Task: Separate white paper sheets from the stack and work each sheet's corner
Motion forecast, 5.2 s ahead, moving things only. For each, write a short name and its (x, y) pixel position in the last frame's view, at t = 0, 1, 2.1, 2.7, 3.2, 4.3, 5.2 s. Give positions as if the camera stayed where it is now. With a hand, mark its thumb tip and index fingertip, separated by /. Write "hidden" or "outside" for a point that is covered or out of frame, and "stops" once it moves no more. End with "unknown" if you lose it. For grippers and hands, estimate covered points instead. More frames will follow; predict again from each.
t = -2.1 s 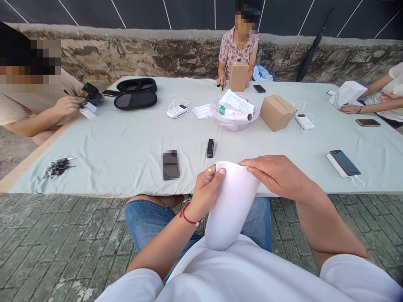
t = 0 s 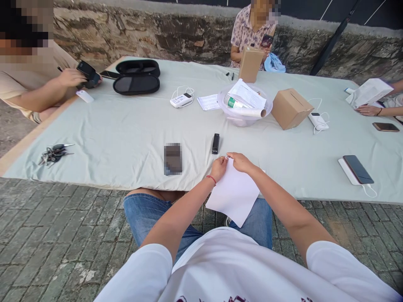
stack of white paper sheets: (233, 191) (234, 191) (236, 186) (237, 187) (236, 187) (229, 182) (225, 180)
left hand: (228, 157)/(227, 164) (225, 158)/(224, 164) (222, 156)/(223, 154) (222, 156)/(221, 158) unknown
right hand: (235, 161)/(226, 155) (239, 160)/(235, 161) (258, 163)/(256, 165) stops

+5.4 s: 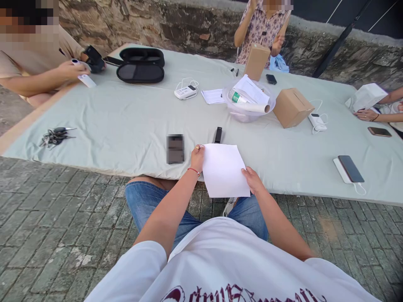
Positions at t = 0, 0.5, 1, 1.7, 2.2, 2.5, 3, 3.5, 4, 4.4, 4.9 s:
left hand: (204, 146)/(203, 151) (203, 146)/(204, 151) (202, 145)/(203, 149) (211, 147)/(209, 150) (215, 146)/(213, 147) stops
right hand: (242, 169)/(239, 169) (242, 170)/(240, 167) (245, 183)/(242, 183) (249, 192)/(247, 195) unknown

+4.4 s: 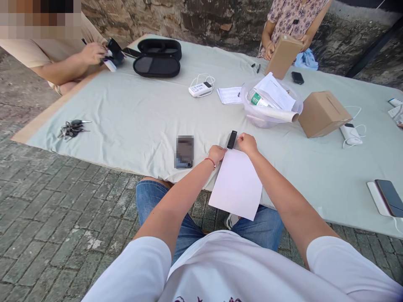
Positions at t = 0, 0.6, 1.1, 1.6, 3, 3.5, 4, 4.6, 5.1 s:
stack of white paper sheets: (237, 185) (236, 185) (235, 185) (235, 186) (232, 188) (232, 191) (248, 195) (243, 193) (251, 194)
left hand: (230, 150)/(225, 152) (229, 150)/(225, 152) (229, 152)/(224, 149) (230, 152)/(223, 148) (217, 165)/(213, 158) (215, 167)/(210, 161) (225, 189)/(224, 191) (223, 189)/(224, 191) (221, 194)/(221, 194)
right hand: (239, 140)/(237, 140) (227, 134)/(224, 136) (226, 135)/(223, 136) (223, 136)/(219, 134) (272, 180)/(266, 181) (253, 207)/(245, 201) (263, 201)/(260, 197) (262, 203)/(261, 206) (277, 204)/(276, 203)

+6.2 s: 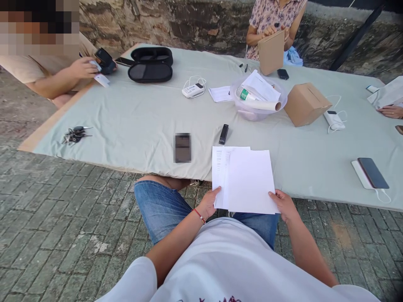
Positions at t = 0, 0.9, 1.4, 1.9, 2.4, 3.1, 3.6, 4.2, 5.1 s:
right hand: (269, 192)/(268, 194) (267, 186)/(269, 191) (281, 180)/(286, 181) (283, 180)/(287, 179) (266, 193)/(268, 196) (272, 190)/(272, 189) (273, 189)/(275, 188) (267, 194)/(267, 193) (270, 193)/(270, 189)

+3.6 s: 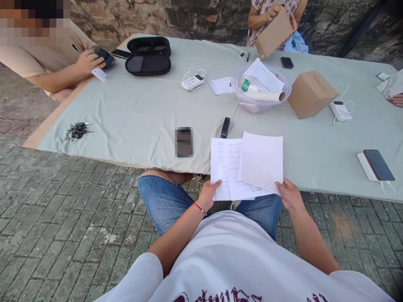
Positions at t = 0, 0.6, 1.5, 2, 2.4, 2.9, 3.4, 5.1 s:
right hand: (275, 182)/(277, 181) (270, 188)/(269, 186) (273, 186)/(272, 182) (261, 188)/(261, 183) (267, 186)/(270, 181) (260, 186)/(262, 179) (264, 185)/(266, 180) (262, 189)/(263, 183)

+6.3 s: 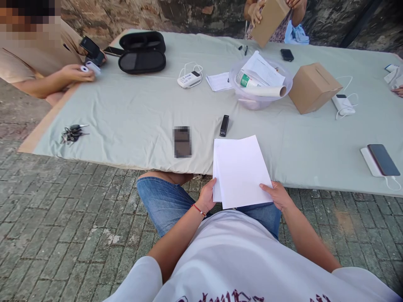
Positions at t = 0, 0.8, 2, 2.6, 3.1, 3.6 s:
right hand: (260, 185)/(258, 182) (261, 183)/(261, 184) (259, 178)/(258, 182) (270, 176)/(270, 175) (258, 180)/(259, 185) (257, 186)/(260, 192)

